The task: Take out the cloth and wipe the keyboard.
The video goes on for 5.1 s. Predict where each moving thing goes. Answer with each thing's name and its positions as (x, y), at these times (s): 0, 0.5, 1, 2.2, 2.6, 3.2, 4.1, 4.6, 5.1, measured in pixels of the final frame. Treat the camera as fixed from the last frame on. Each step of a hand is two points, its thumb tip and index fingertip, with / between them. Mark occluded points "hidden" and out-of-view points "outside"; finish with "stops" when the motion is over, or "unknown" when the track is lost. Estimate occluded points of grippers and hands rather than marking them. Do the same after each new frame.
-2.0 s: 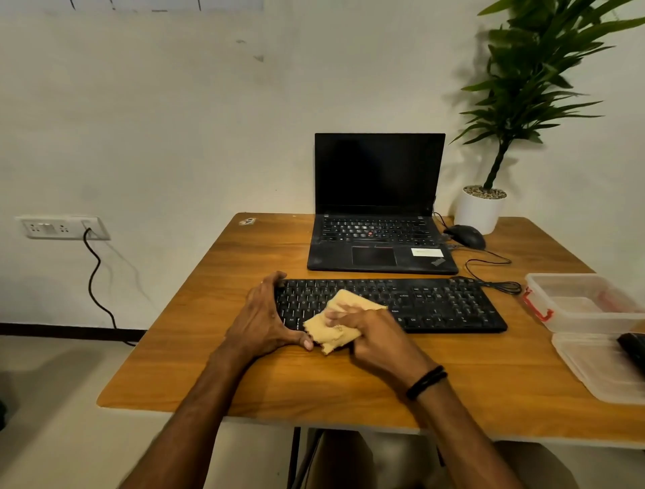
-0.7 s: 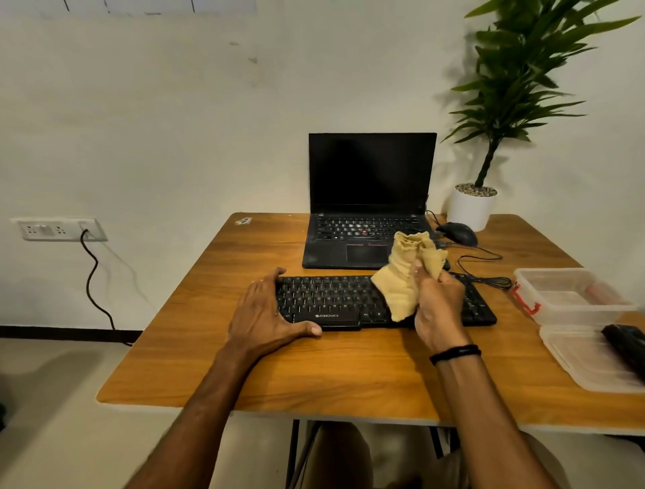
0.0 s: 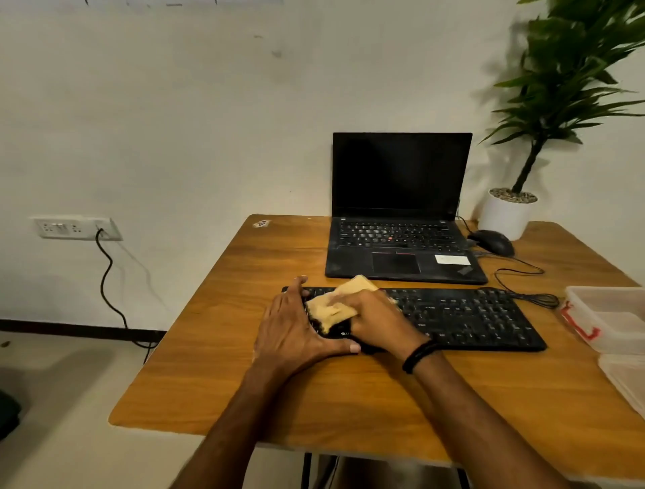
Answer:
yellow cleaning cloth: (341, 302) (362, 299) (335, 291) (348, 290) (355, 293) (336, 290) (392, 286) (359, 300) (364, 305)
left hand: (358, 344)/(304, 271) (359, 343)/(307, 275) (357, 340)/(291, 261) (358, 339)/(295, 264) (357, 343)/(303, 273) (354, 337)/(302, 273) (389, 341)/(335, 273) (386, 343)/(329, 274) (378, 341)/(329, 274)
right hand: (355, 318)/(331, 299) (359, 316)/(338, 288) (324, 293)/(312, 279) (342, 303)/(333, 294) (337, 300)/(338, 298) (320, 307)/(311, 294) (377, 294)/(372, 295) (374, 319)/(346, 295) (352, 333)/(329, 310)

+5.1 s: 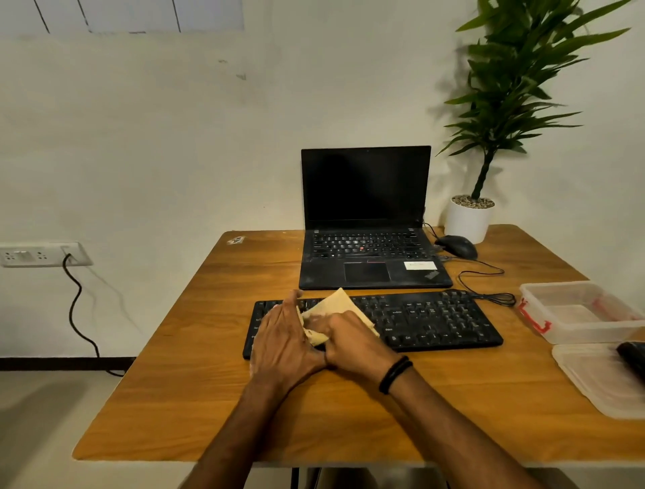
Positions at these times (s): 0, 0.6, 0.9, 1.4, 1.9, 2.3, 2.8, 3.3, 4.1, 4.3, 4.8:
yellow cleaning cloth: (335, 316) (329, 315) (323, 310) (328, 328) (371, 289) (342, 304) (375, 295) (351, 299) (370, 301) (348, 307) (358, 315)
left hand: (348, 350)/(299, 288) (353, 353)/(300, 288) (355, 353)/(298, 288) (354, 354)/(298, 287) (357, 356)/(300, 286) (353, 353)/(299, 287) (357, 350)/(298, 286) (355, 352)/(302, 291) (355, 353)/(304, 296) (356, 355)/(308, 301) (355, 357)/(303, 297)
right hand: (324, 344)/(300, 323) (336, 328)/(312, 309) (347, 316)/(321, 297) (339, 344)/(320, 328) (364, 295)/(358, 281) (327, 315)/(310, 297) (389, 299)/(385, 290) (330, 311)/(319, 302) (351, 308)/(350, 301) (340, 331)/(320, 307) (363, 335)/(339, 308)

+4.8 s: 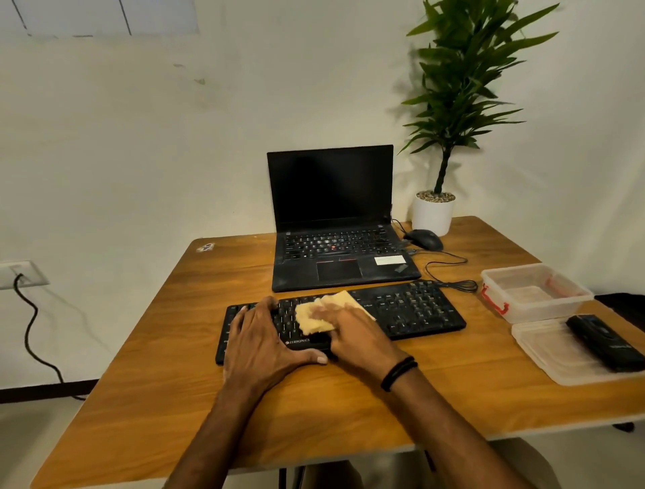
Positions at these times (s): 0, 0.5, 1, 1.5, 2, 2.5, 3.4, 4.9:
yellow cleaning cloth: (331, 312) (359, 322) (353, 336) (369, 338) (407, 305) (381, 301) (358, 303) (384, 316)
left hand: (328, 353)/(275, 298) (329, 360)/(277, 306) (330, 356)/(281, 306) (331, 359)/(281, 306) (334, 345)/(286, 301) (357, 343)/(303, 291) (350, 340)/(302, 292) (370, 334)/(321, 284)
right hand: (336, 331)/(311, 307) (361, 345)/(343, 306) (353, 364)/(332, 323) (368, 368)/(340, 328) (410, 305)/(410, 287) (358, 303)/(355, 295) (349, 312)/(332, 284) (369, 322)/(359, 308)

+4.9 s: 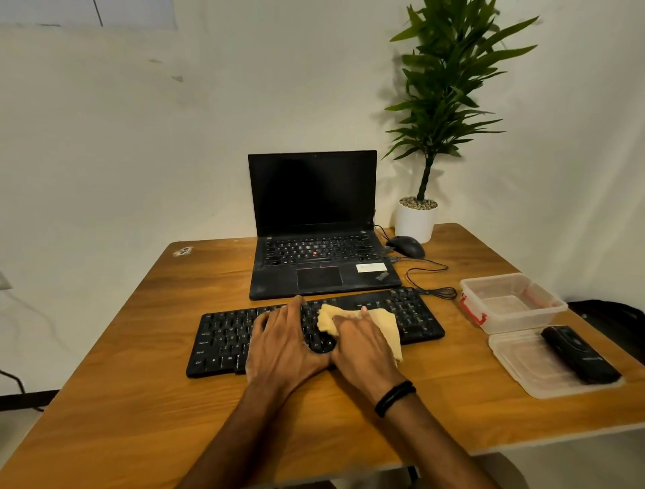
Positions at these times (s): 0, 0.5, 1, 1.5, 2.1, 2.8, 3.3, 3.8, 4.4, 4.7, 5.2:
yellow cleaning cloth: (363, 328) (352, 294) (322, 305) (353, 301) (367, 302) (380, 287) (383, 310) (383, 317) (382, 317) (390, 335) (390, 338)
left hand: (348, 347)/(299, 294) (348, 343)/(296, 296) (347, 341)/(293, 296) (350, 344)/(296, 302) (352, 344)/(298, 304) (350, 344)/(299, 304) (370, 349)/(318, 295) (363, 346)/(322, 300) stops
right hand: (347, 334)/(337, 319) (343, 293)/(349, 275) (322, 305)/(310, 300) (336, 307)/(332, 310) (348, 308)/(349, 301) (384, 280)/(379, 281) (358, 317)/(353, 302) (359, 326)/(354, 304) (358, 330)/(354, 310) (364, 346)/(362, 324) (362, 342)/(364, 308)

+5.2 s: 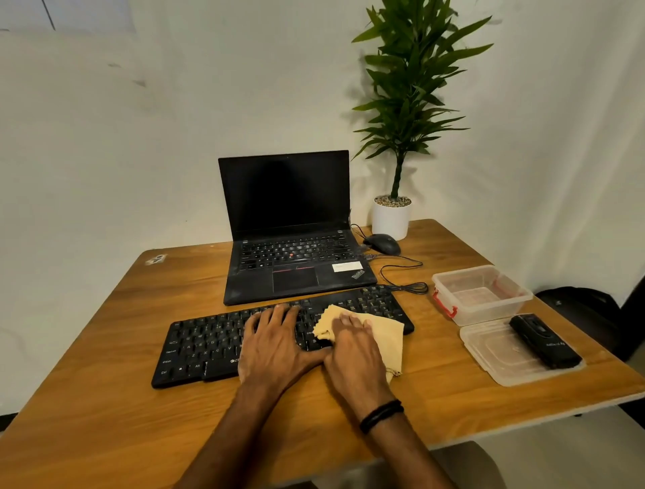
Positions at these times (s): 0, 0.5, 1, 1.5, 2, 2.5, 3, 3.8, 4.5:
yellow cleaning cloth: (363, 335) (362, 340) (405, 337) (383, 288) (365, 329) (354, 300) (358, 308) (389, 278) (380, 330)
left hand: (337, 348)/(296, 299) (336, 346)/(295, 300) (340, 345)/(296, 300) (340, 346)/(293, 298) (339, 332)/(309, 300) (351, 337)/(309, 301) (334, 328)/(308, 297) (351, 340)/(309, 300) (350, 340)/(309, 299)
right hand: (335, 341)/(337, 307) (335, 345)/(337, 325) (421, 311)/(414, 303) (378, 302)/(383, 278) (335, 332)/(338, 315) (333, 298)/(337, 284) (329, 311)/(336, 301) (396, 264)/(386, 271) (349, 335)/(352, 305)

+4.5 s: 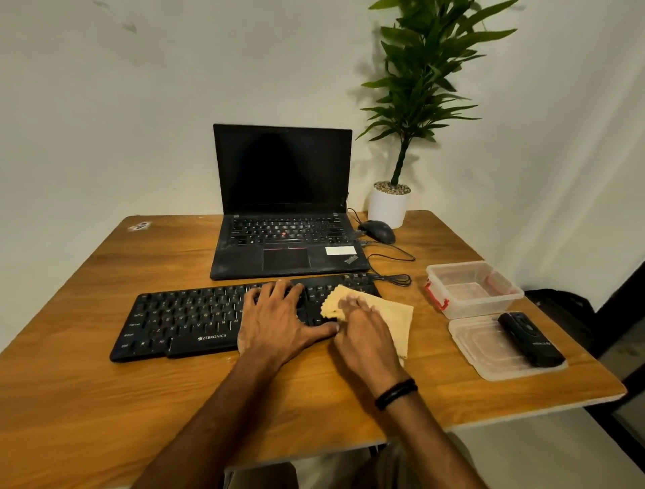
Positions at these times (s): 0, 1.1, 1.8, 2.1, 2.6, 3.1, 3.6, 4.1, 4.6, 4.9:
yellow cleaning cloth: (371, 317) (398, 303) (385, 300) (392, 297) (352, 282) (357, 273) (333, 273) (329, 278) (366, 254) (373, 280)
right hand: (339, 319)/(345, 289) (413, 285)/(406, 279) (362, 301)/(365, 291) (364, 291)/(369, 287) (351, 288)/(342, 263) (366, 282)/(363, 275) (346, 280)/(342, 274) (343, 288)/(329, 279) (373, 268)/(367, 264) (363, 286)/(354, 268)

